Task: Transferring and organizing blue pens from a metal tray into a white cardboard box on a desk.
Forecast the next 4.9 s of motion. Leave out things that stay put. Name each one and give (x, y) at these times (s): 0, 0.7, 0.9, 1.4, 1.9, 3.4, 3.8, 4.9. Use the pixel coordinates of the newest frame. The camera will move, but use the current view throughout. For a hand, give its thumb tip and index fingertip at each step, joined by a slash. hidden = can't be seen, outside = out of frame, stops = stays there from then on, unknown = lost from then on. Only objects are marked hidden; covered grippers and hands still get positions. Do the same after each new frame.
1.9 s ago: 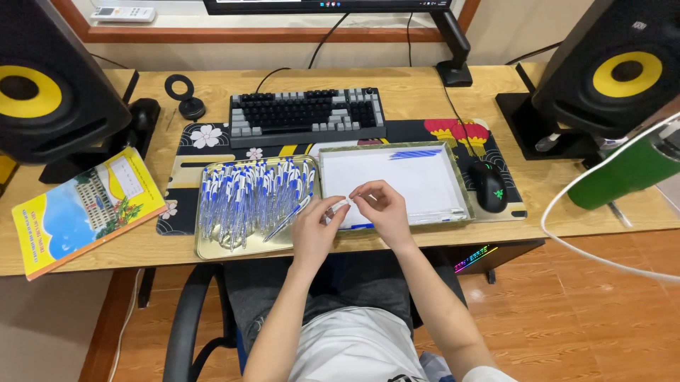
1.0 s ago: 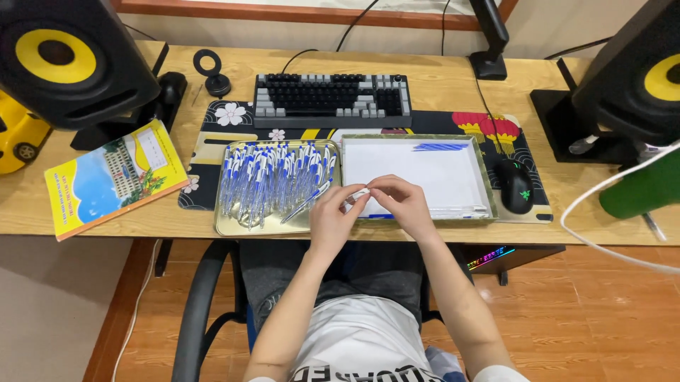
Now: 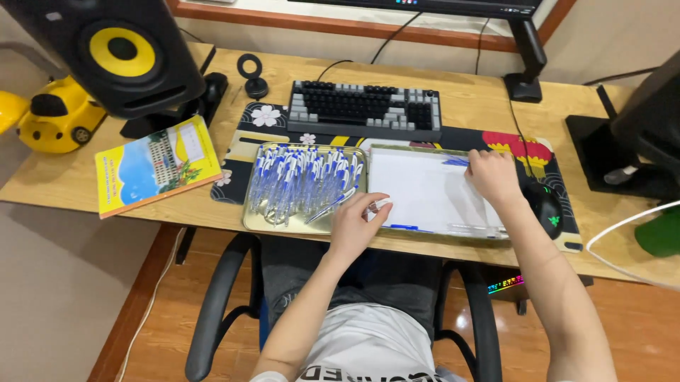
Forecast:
black computer mouse: (544, 209) (544, 209) (544, 209) (544, 209) (530, 204) stops
clear pen with white clip: (369, 210) (372, 214) (380, 220) (379, 224) (374, 226) (340, 192) (337, 193) (369, 214)
blue ink refill: (467, 161) (410, 209) (414, 214) (398, 220) hidden hidden hidden hidden
blue pen plunger: hidden hidden hidden hidden hidden (401, 228) (375, 223) (405, 194)
left hand: (391, 208)/(388, 198) (389, 215)/(392, 207) (395, 221)/(399, 214) (394, 227)/(397, 219) (389, 225)/(392, 221) (344, 181)/(348, 169) (337, 181)/(341, 171) (387, 215)/(391, 199)
right hand: (472, 166)/(473, 163) (433, 212)/(427, 212) (435, 213)/(429, 213) (513, 183)/(509, 172) (527, 210)/(540, 189) (405, 215)/(403, 209) (378, 226)/(374, 222) (411, 191)/(414, 183)

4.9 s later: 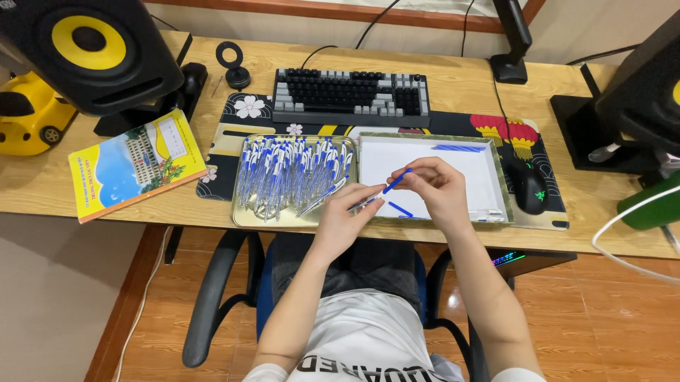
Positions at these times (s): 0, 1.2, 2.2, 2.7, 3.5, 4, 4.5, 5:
clear pen with white clip: (363, 202) (343, 206) (340, 211) (342, 207) (327, 174) (327, 180) hidden hidden
left hand: (381, 202)/(384, 186) (353, 199)/(359, 190) (351, 201)/(350, 187) (356, 199)/(350, 186) (333, 162)/(333, 169) (331, 160)/(323, 151) (410, 219)/(404, 210) (393, 224)/(392, 217)
right hand: (405, 176)/(407, 167) (513, 186)/(534, 164) (520, 191)/(541, 175) (519, 191)/(541, 174) (520, 190)/(542, 172) (519, 192)/(539, 172) (519, 191)/(538, 170) (518, 192)/(539, 176)

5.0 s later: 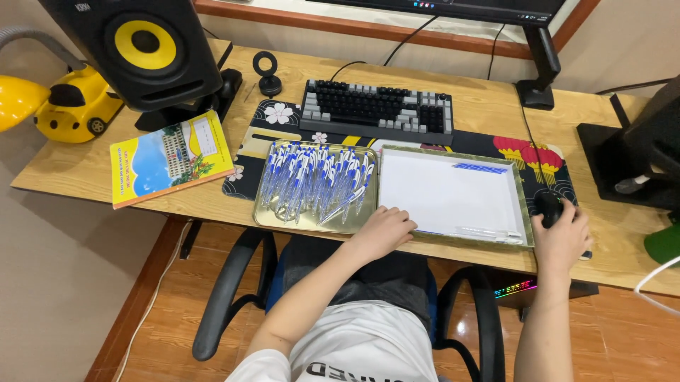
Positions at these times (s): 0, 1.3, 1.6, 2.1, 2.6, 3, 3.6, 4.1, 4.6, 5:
clear pen with white clip: (483, 231) (483, 231) (483, 231) (483, 231) (483, 231) (481, 228) (417, 212) (362, 216) (358, 217) (356, 213)
left hand: (411, 238)/(411, 231) (405, 232)/(408, 220) (400, 229)/(401, 221) (397, 228)/(402, 220) (403, 231)/(402, 223) (404, 231)/(405, 222) (409, 231)/(409, 210) (367, 216)/(365, 204) (364, 217)/(363, 210) (364, 212)/(362, 205)
right hand: (541, 218)/(563, 203) (544, 202)/(569, 194) (533, 190)/(549, 180) (473, 178)/(473, 168) (467, 217)/(468, 218) (479, 230)/(475, 227) (427, 213)/(420, 202) (420, 183)/(419, 177) (394, 169)/(385, 156) (389, 173)/(384, 163)

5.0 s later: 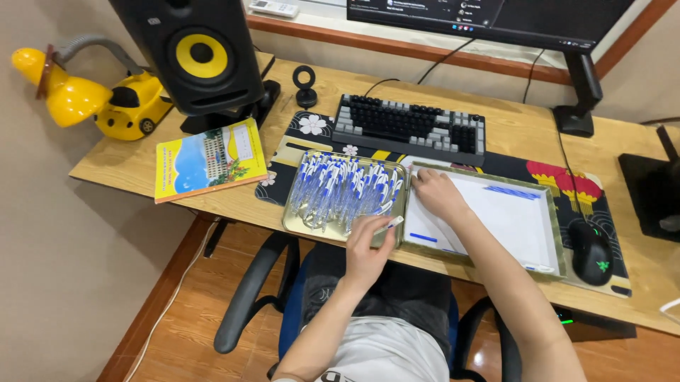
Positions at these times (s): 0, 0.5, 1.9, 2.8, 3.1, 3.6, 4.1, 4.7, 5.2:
clear pen with white clip: (387, 226) (392, 228) (407, 245) (404, 245) (404, 243) (409, 249) (413, 251) (421, 257) (409, 252)
blue ink refill: hidden hidden hidden (507, 195) (508, 193) (447, 251) (441, 250) (435, 255) hidden
left hand: (393, 226)/(392, 219) (399, 228)/(401, 219) (417, 247)/(416, 239) (417, 247)/(416, 239) (413, 245)/(417, 234) (421, 248)/(422, 246) (425, 252)/(425, 247) (429, 257)/(431, 252) (421, 252)/(423, 247)
right hand: (418, 189)/(413, 180) (412, 190)/(411, 184) (441, 232)/(435, 226) (524, 201)/(522, 198) (518, 199)/(518, 193) (471, 256)/(461, 250) (460, 251)/(451, 247) (448, 256)/(438, 240) (433, 247)/(430, 241)

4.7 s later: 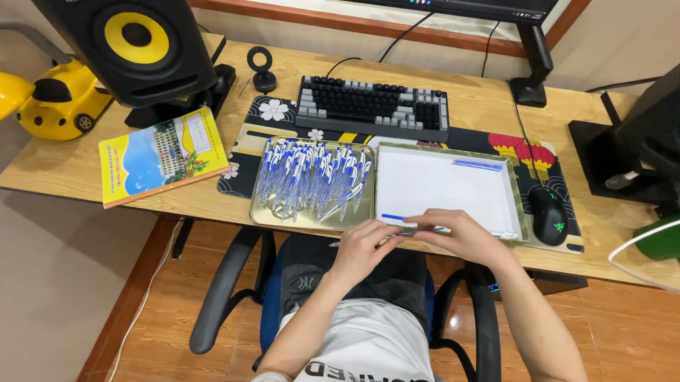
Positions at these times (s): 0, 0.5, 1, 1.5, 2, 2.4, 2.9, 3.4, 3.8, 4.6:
clear pen with white clip: (391, 237) (379, 233) (380, 230) (383, 227) (385, 227) (387, 225) (368, 234) (396, 230) (410, 242) (362, 222)
blue pen plunger: (393, 216) (392, 219) (398, 215) (407, 213) (408, 212) (408, 217) hidden hidden hidden hidden
left hand: (400, 236)/(401, 230) (392, 231)/(393, 226) (391, 231)/(394, 225) (390, 229)/(395, 218) (390, 228)/(395, 218) (389, 230)/(396, 217) (399, 237)/(405, 235) (395, 236)/(405, 219) (414, 248)/(418, 231) (365, 226)/(372, 212)
right hand: (418, 233)/(407, 218) (404, 225)/(400, 220) (404, 222)/(395, 212) (393, 222)/(396, 215) (394, 221)/(395, 216) (393, 223)/(394, 217) (395, 229)/(396, 191) (456, 232)/(447, 183) (448, 239)/(439, 190) (532, 207)/(553, 198)

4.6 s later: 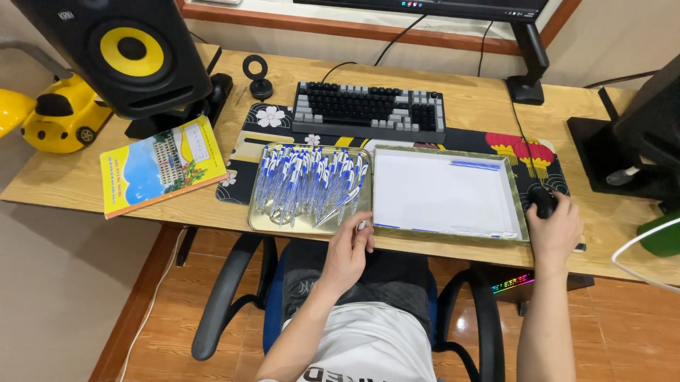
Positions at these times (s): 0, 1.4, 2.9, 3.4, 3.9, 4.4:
black computer mouse: (543, 204) (568, 204) (536, 203) (538, 202) (536, 203) (546, 213)
clear pen with white clip: (361, 226) (360, 238) (365, 219) (319, 210) (326, 191) (338, 199)
left hand: (365, 230)/(371, 215) (357, 229)/(346, 200) (366, 204)/(373, 199) (311, 189)/(308, 174) (342, 171)/(333, 155) (344, 190)/(342, 187)
right hand: (535, 205)/(556, 195) (556, 208)/(574, 197) (532, 206)/(549, 187) (532, 206)/(552, 191) (531, 208)/(547, 189) (472, 232)/(468, 224)

